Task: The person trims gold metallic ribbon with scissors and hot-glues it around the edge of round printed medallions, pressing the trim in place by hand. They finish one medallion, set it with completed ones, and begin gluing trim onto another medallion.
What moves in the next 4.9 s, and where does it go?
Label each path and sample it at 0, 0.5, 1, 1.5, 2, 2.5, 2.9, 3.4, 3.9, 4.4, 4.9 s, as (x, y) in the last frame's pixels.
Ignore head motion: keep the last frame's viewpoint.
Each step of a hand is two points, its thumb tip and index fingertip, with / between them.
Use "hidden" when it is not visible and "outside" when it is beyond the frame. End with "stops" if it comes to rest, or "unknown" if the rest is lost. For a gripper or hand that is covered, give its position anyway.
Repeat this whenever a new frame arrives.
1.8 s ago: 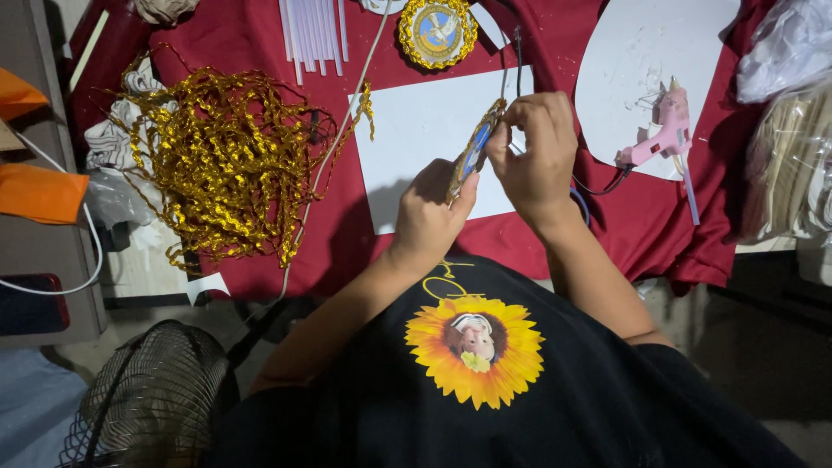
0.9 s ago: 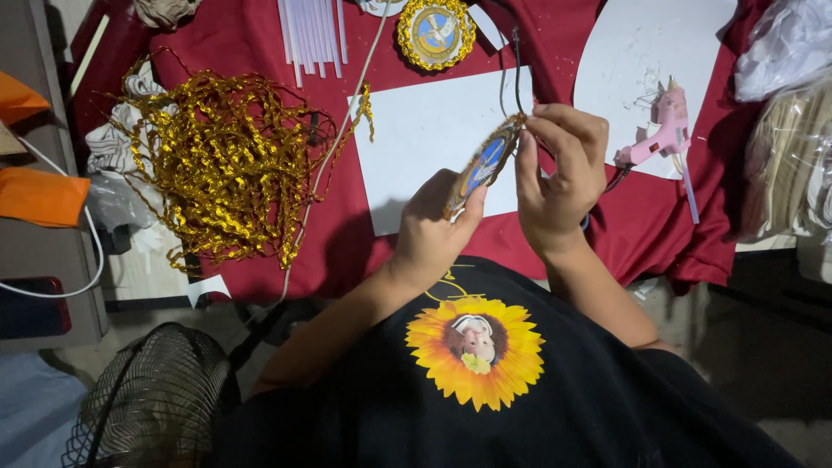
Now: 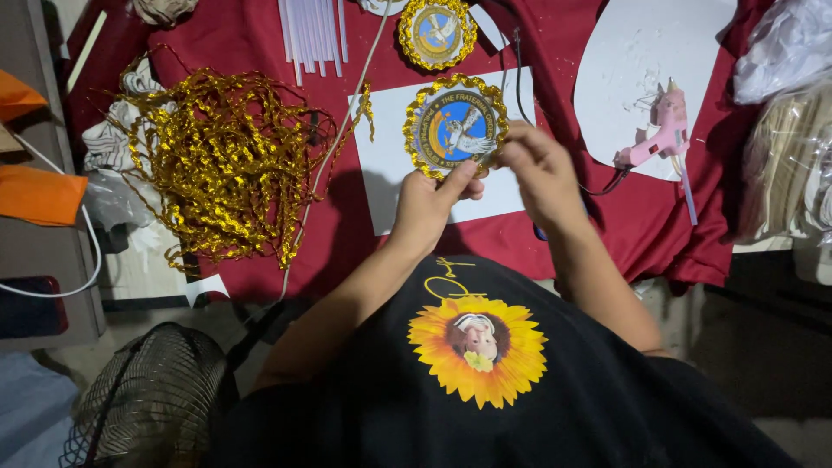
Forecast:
gold-trimmed round medallion: (456, 129) (479, 169) (438, 56) (430, 42) stops
gold metallic ribbon strand: (364, 107) (364, 107) (364, 107) (357, 121) (387, 107) (378, 145) (333, 131) (307, 119) (303, 114) (308, 106) (355, 113)
left hand: (468, 168)/(477, 167) (432, 179)/(431, 179) (379, 176)/(378, 176) (340, 161)/(343, 152) (376, 128)/(380, 121) (362, 151)/(364, 150) (295, 152)/(300, 151) (273, 148)/(277, 147) (265, 148)/(269, 150) (273, 158)/(282, 158) (354, 114)/(368, 118)
right hand: (513, 141)/(504, 133) (506, 151)/(505, 148) (452, 18)/(449, 6) (375, 140)/(379, 138) (383, 139)/(394, 93) (403, 143)/(400, 146) (404, 109)/(409, 112) (371, 101)/(371, 95) (365, 78)/(371, 85) (369, 83)/(369, 84) (387, 108)/(388, 107)

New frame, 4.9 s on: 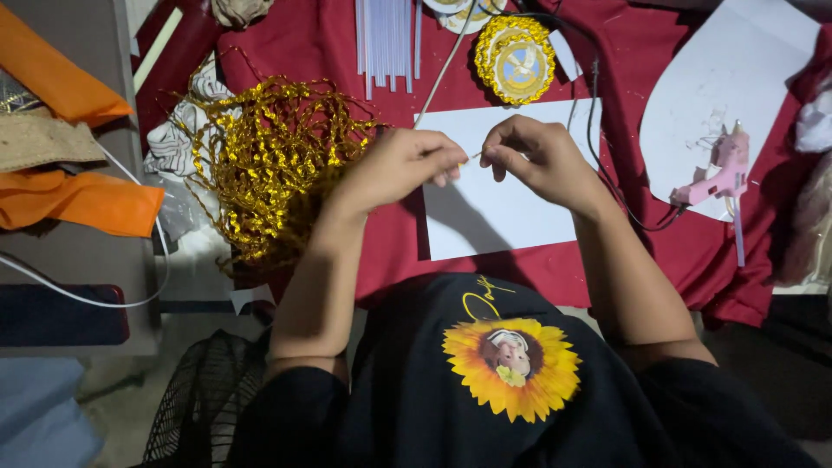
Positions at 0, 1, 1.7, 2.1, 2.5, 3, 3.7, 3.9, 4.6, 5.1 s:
blue-handled scissors: (598, 228) (598, 228) (598, 228) (598, 228) (598, 228) (598, 228) (546, 214) (545, 214) (521, 229) (521, 219)
gold metallic ribbon strand: (469, 159) (584, 265) (539, 271) (533, 248) (550, 249) (573, 240) (585, 238) (588, 234) (576, 208) (569, 220)
left hand: (458, 155)/(465, 158) (563, 262)/(569, 251) (535, 280)/(534, 274) (525, 256)/(523, 251) (541, 250)/(541, 248) (555, 243)/(554, 242) (572, 241)/(570, 239) (572, 235)/(573, 235) (560, 217)/(561, 213) (565, 219)/(563, 223)
right hand: (490, 153)/(491, 151) (600, 272)/(582, 240) (556, 261)/(543, 260) (567, 237)/(540, 238) (570, 236)/(562, 229) (614, 227)/(597, 227) (566, 268)/(586, 254) (564, 261)/(583, 242) (550, 353)/(524, 281) (551, 346)/(526, 286)

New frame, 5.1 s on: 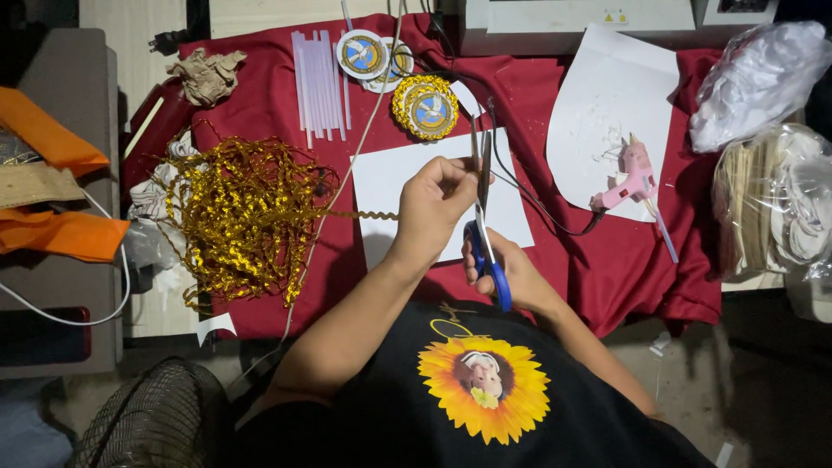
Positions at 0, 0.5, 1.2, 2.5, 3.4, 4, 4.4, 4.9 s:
blue-handled scissors: (481, 224) (482, 220) (484, 226) (497, 220) (499, 219) (497, 220) (495, 216) (490, 221)
gold metallic ribbon strand: (473, 174) (477, 171) (476, 163) (493, 178) (493, 172) (487, 169) (485, 166) (481, 172)
left hand: (475, 178)/(473, 181) (476, 175)/(469, 178) (477, 170)/(482, 135) (485, 182)/(499, 175) (489, 179)/(502, 158) (483, 174)/(484, 160) (482, 172)/(481, 162) (481, 178)/(502, 160)
right hand: (481, 291)/(466, 255) (478, 286)/(470, 256) (496, 292)/(473, 262) (512, 301)/(476, 260) (513, 290)/(480, 260) (509, 291)/(482, 260) (506, 289)/(483, 259) (513, 295)/(478, 267)

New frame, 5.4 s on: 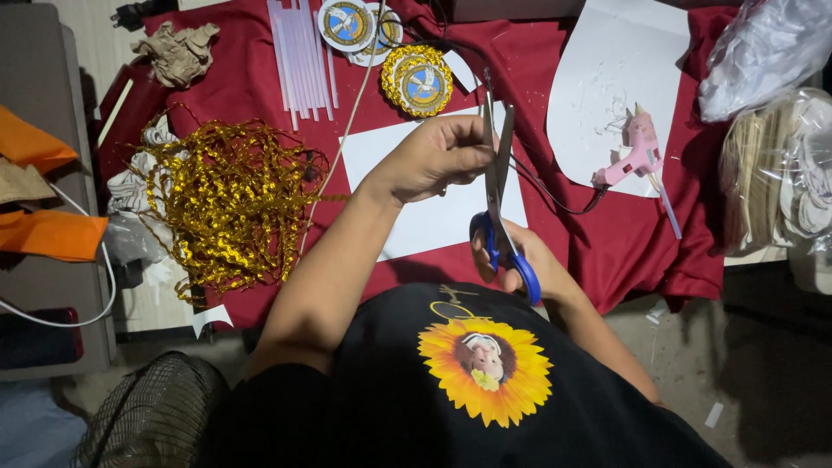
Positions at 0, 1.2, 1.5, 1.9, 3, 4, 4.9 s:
blue-handled scissors: (495, 208) (557, 189) (545, 223) (546, 215) (534, 221) stops
gold metallic ribbon strand: (491, 151) (507, 133) (378, 193) (371, 197) (344, 193) (313, 199) (316, 213)
white-edged printed medallion: (346, 23) (346, 23) (346, 23) (346, 23) outside (367, 144) (412, 183)
left hand: (486, 159)/(490, 156) (500, 136)/(513, 135) (520, 142)/(531, 133) (511, 151)/(520, 130) (356, 188)/(359, 187) (364, 169)/(378, 177) (391, 195)/(407, 191)
right hand: (514, 291)/(477, 249) (516, 232)/(537, 219) (533, 258)/(558, 241) (540, 227)/(554, 218) (345, 41)/(352, 10) (373, 192)/(379, 179) (444, 164)/(446, 151)

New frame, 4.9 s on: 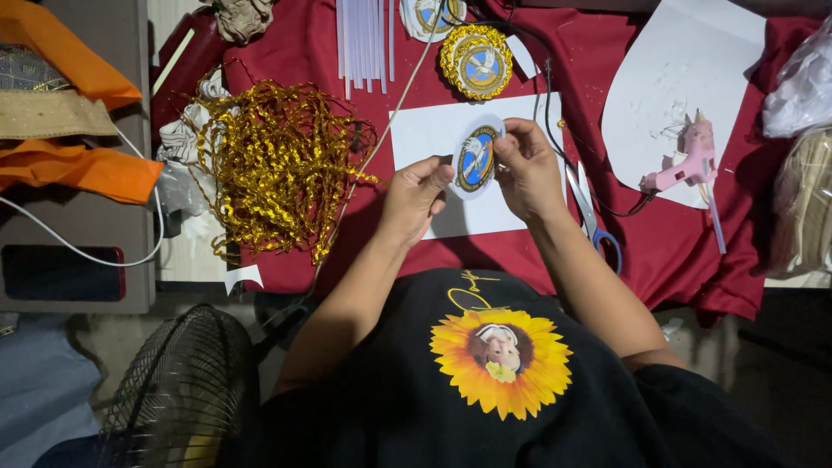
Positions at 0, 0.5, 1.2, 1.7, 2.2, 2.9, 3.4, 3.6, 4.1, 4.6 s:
gold metallic ribbon strand: (367, 178) (363, 179) (390, 209) (411, 210) (408, 212) (391, 229) (394, 218) (391, 209) (407, 176) (431, 108)
white-edged printed medallion: (476, 157) (475, 158) (399, 125) (416, 139) (413, 139) (475, 157) (450, 158) (429, 142) (434, 7) (412, 7)
white-edged printed medallion: hidden hidden (455, 163) (420, 190) (420, 190) (412, 176) (413, 171) (421, 164) (446, 138) (446, 138)
left hand: (445, 168)/(459, 165) (439, 162)/(441, 162) (369, 145)/(377, 148) (395, 156)/(407, 158) (394, 157)/(404, 158) (411, 186)/(388, 148) (404, 171)/(396, 163) (406, 143)/(403, 143) (400, 109)/(401, 110) (441, 122)/(449, 107)
right hand: (500, 141)/(504, 128) (503, 143)/(505, 123) (479, 178)/(478, 180) (458, 168)/(460, 134) (491, 185)/(491, 156) (502, 158)/(505, 155) (457, 161)/(464, 136) (440, 169)/(442, 153) (452, 44)/(447, 53) (453, 108)/(454, 96)

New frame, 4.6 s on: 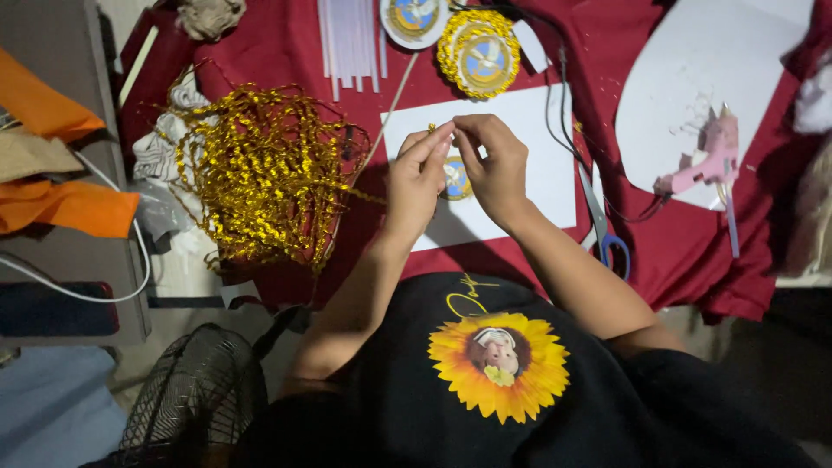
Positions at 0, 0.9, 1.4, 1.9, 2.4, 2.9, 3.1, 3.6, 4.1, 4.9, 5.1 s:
gold metallic ribbon strand: (433, 130) (410, 144) (365, 198) (367, 203) (422, 215) (421, 233) (422, 232) (424, 230) (423, 233) (415, 211) (422, 209)
white-edged printed medallion: (454, 179) (454, 179) (454, 179) (455, 181) (432, 151) (415, 145) (416, 145) (416, 144) (412, 148) (443, 162) (450, 168)
left hand: (444, 144)/(452, 126) (426, 159)/(426, 142) (444, 206)/(417, 158) (442, 208)/(426, 166) (426, 185)/(411, 172) (432, 184)/(411, 159) (433, 184)/(412, 158) (433, 186)/(414, 160) (433, 186)/(414, 163) (408, 174)/(412, 167) (424, 171)/(426, 164)
right hand: (458, 132)/(459, 120) (519, 170)/(521, 182) (528, 198)/(537, 197) (468, 170)/(476, 160) (451, 163)/(440, 167) (543, 146)/(549, 130) (490, 210)/(486, 184) (503, 163)/(515, 134) (492, 153)/(493, 157) (466, 152)/(468, 141) (474, 154)/(482, 151)

